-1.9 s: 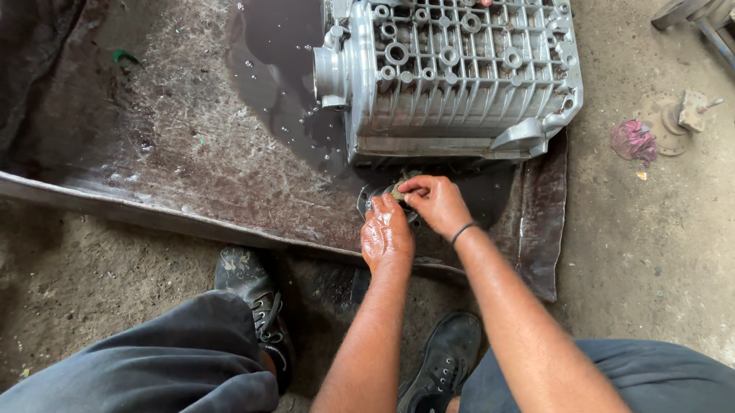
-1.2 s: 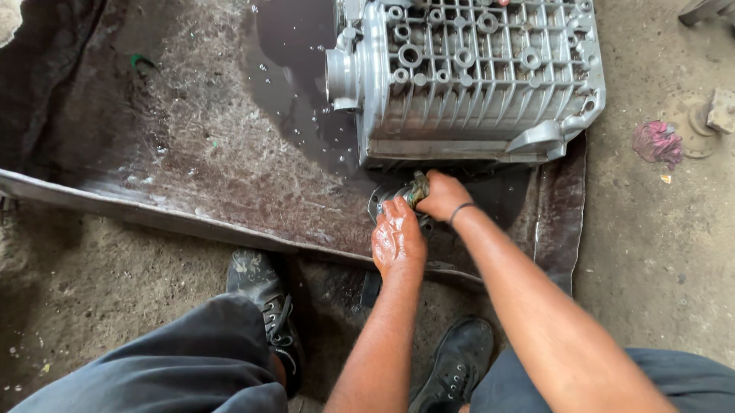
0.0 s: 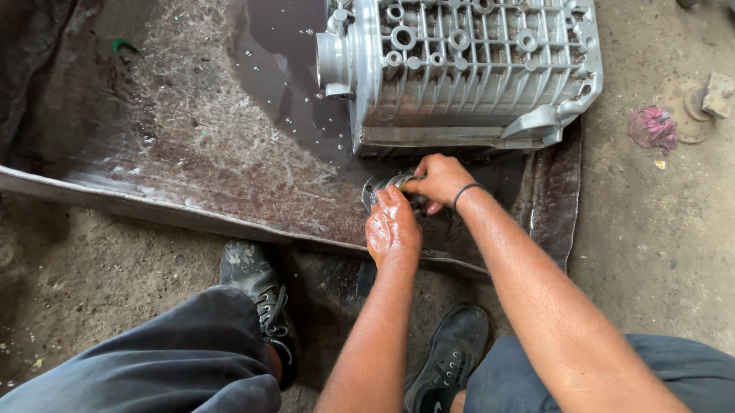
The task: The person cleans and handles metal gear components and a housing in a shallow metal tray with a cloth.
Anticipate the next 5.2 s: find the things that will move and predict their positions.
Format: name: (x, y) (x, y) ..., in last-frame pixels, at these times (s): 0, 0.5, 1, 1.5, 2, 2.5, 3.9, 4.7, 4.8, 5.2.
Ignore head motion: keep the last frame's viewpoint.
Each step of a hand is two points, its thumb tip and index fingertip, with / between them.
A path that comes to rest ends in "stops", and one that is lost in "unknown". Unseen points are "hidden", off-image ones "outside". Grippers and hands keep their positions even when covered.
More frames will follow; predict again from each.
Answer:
olive and green rag: (408, 185) (413, 187) (417, 198) (420, 200) (422, 201) hidden (415, 204) stops
right hand: (412, 188)/(420, 178) (416, 190)/(421, 176) (414, 191)/(420, 180) (415, 192)/(423, 184) (416, 191)/(423, 181) (416, 188)/(423, 176) (409, 192)/(417, 196) (414, 182)/(416, 174) (410, 178)/(413, 173) (416, 183)/(419, 183)

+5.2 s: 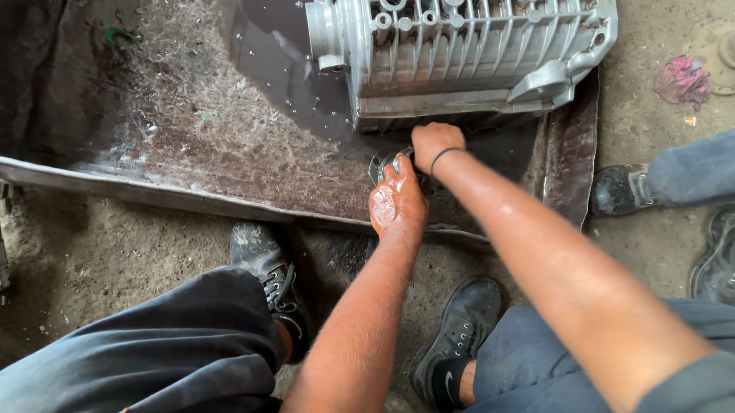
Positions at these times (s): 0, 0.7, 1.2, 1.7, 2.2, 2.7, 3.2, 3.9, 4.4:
toothed steel flange hub: (396, 164) (401, 167) (401, 163) (399, 164) (398, 165) (401, 164) (412, 171) stops
olive and green rag: (425, 177) (426, 178) (427, 176) (426, 176) (426, 176) (426, 176) (497, 151) (457, 174) (426, 159)
right hand: (426, 156)/(430, 157) (426, 163)/(427, 151) (423, 167)/(431, 165) (421, 167)/(427, 161) (421, 156)/(420, 142) (419, 159)/(417, 143) (535, 136)/(539, 131) (465, 172)/(463, 163) (425, 161)/(421, 149)

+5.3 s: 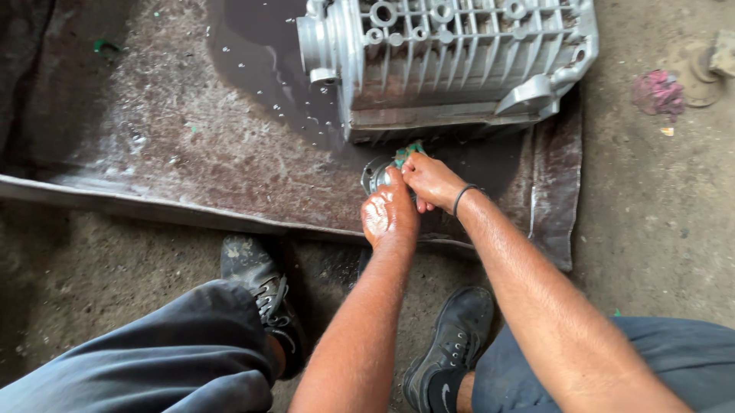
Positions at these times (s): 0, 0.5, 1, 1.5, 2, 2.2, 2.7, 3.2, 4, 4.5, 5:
olive and green rag: (408, 154) (401, 158) (396, 166) (397, 163) (395, 165) (395, 162) (396, 163) (437, 137) (401, 164) (391, 164) (391, 164)
left hand: (401, 191)/(391, 179) (391, 191)/(386, 183) (385, 191)/(383, 186) (385, 193)/(384, 186) (385, 193)/(381, 185) (387, 192)/(382, 185) (385, 194)/(380, 179) (379, 199)/(377, 171) (383, 197)/(381, 175) (385, 179)/(380, 193) (381, 196)/(376, 171)
right hand: (405, 170)/(407, 178) (400, 184)/(402, 194) (408, 169)/(410, 178) (407, 170)/(404, 172) (409, 171)/(401, 170) (405, 171)/(399, 166) (399, 162)/(403, 168) (491, 107)/(491, 92) (410, 173)/(423, 160) (401, 166)/(408, 163) (408, 171)/(408, 169)

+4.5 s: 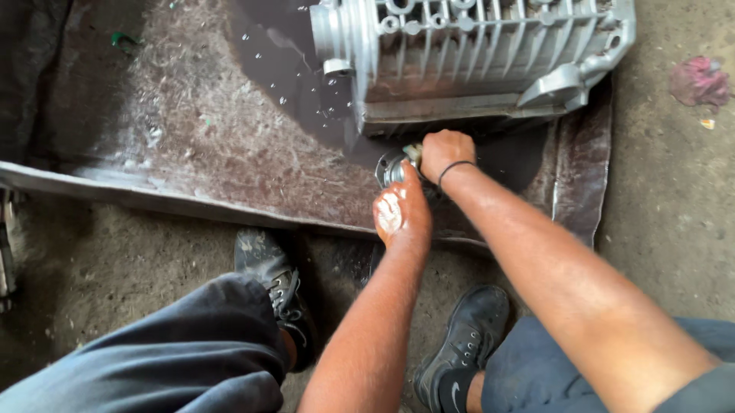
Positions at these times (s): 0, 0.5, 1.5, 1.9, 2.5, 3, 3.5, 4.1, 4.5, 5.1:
toothed steel flange hub: (402, 171) (400, 167) (408, 167) (416, 168) (405, 169) (405, 170) (404, 169) (407, 168) (419, 170) (420, 172)
olive and green rag: (415, 154) (415, 153) (433, 144) (462, 147) (430, 166) (430, 167) (431, 167) (443, 160) (497, 158) (453, 186)
left hand: (408, 170)/(402, 184) (404, 187)/(399, 161) (406, 186)/(403, 163) (404, 187)/(402, 157) (404, 188)/(401, 160) (407, 189)/(401, 161) (406, 191)/(401, 161) (413, 196)/(404, 162) (416, 202)/(403, 160) (408, 190)/(403, 163)
right hand: (425, 155)/(432, 153) (433, 162)/(432, 159) (448, 144)/(438, 143) (465, 143)/(458, 136) (427, 161)/(446, 152) (433, 165)/(444, 167) (432, 165)/(440, 165) (447, 161)/(443, 162) (497, 173)/(525, 151) (454, 191)/(457, 181)

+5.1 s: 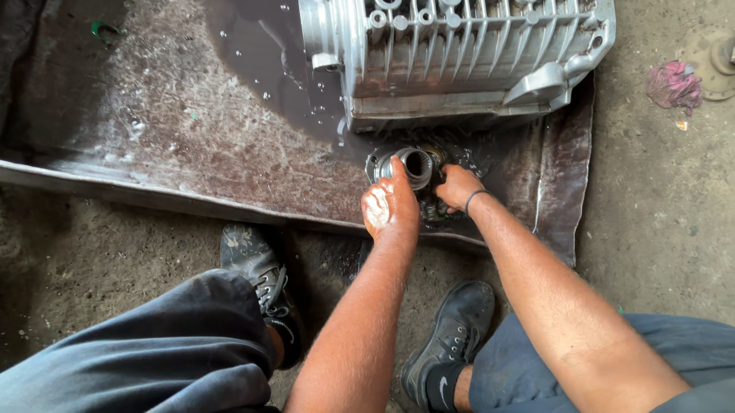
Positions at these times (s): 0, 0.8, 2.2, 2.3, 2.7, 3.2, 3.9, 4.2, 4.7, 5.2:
toothed steel flange hub: (405, 169) (407, 166) (405, 150) (403, 146) (421, 152) (453, 146) (458, 140) (462, 151) (439, 145) (450, 133)
olive and green rag: (439, 184) (478, 158) (503, 129) (500, 120) (533, 83) (573, 65) (594, 63) (540, 71) (498, 111) (544, 103)
left hand: (394, 187)/(389, 160) (395, 168)/(369, 157) (403, 129)/(361, 127) (395, 122)/(370, 126) (400, 107)/(421, 111) (446, 108)/(477, 108) (452, 117)/(470, 103) (429, 88)/(475, 88) (408, 91)/(444, 93) (406, 80)/(443, 84)
right hand: (440, 189)/(443, 179) (488, 162)/(483, 158) (507, 98)/(520, 96) (505, 80)/(516, 81) (518, 59)/(526, 48) (541, 43)/(567, 17) (555, 84)/(577, 14) (504, 85)/(515, 19) (470, 124)/(482, 80) (525, 103)/(530, 70)

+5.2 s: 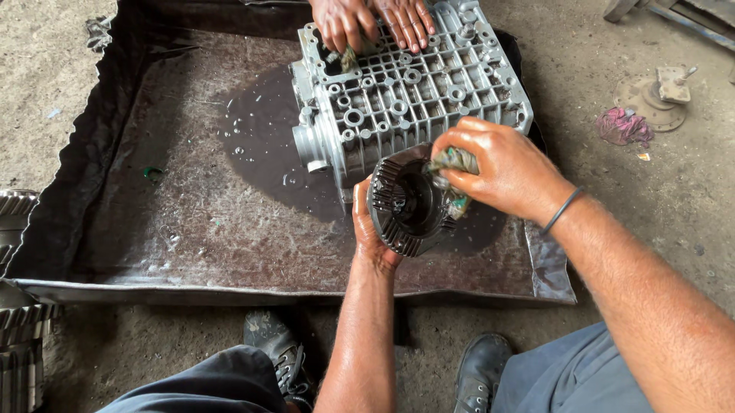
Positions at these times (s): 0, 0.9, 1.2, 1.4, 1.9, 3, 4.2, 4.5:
toothed steel flange hub: (410, 203) (401, 203) (388, 199) (400, 203) (379, 189) (390, 202) (382, 198) (380, 204)
olive and green rag: (454, 172) (389, 215) (421, 212) (440, 168) (415, 203) (426, 228) (424, 215) (447, 164)
left hand: (368, 175)/(396, 171) (360, 179)/(391, 177) (352, 177)/(372, 178) (358, 177)/(383, 176) (338, 176)/(361, 169) (357, 172)/(377, 176) (345, 173)/(370, 171) (349, 181)/(363, 183)
right hand: (441, 175)/(437, 155) (391, 229)/(367, 212) (424, 221)/(408, 204) (431, 183)/(421, 161) (415, 212)/(402, 196) (408, 216)/(400, 212) (410, 199)/(397, 193) (441, 149)/(422, 139)

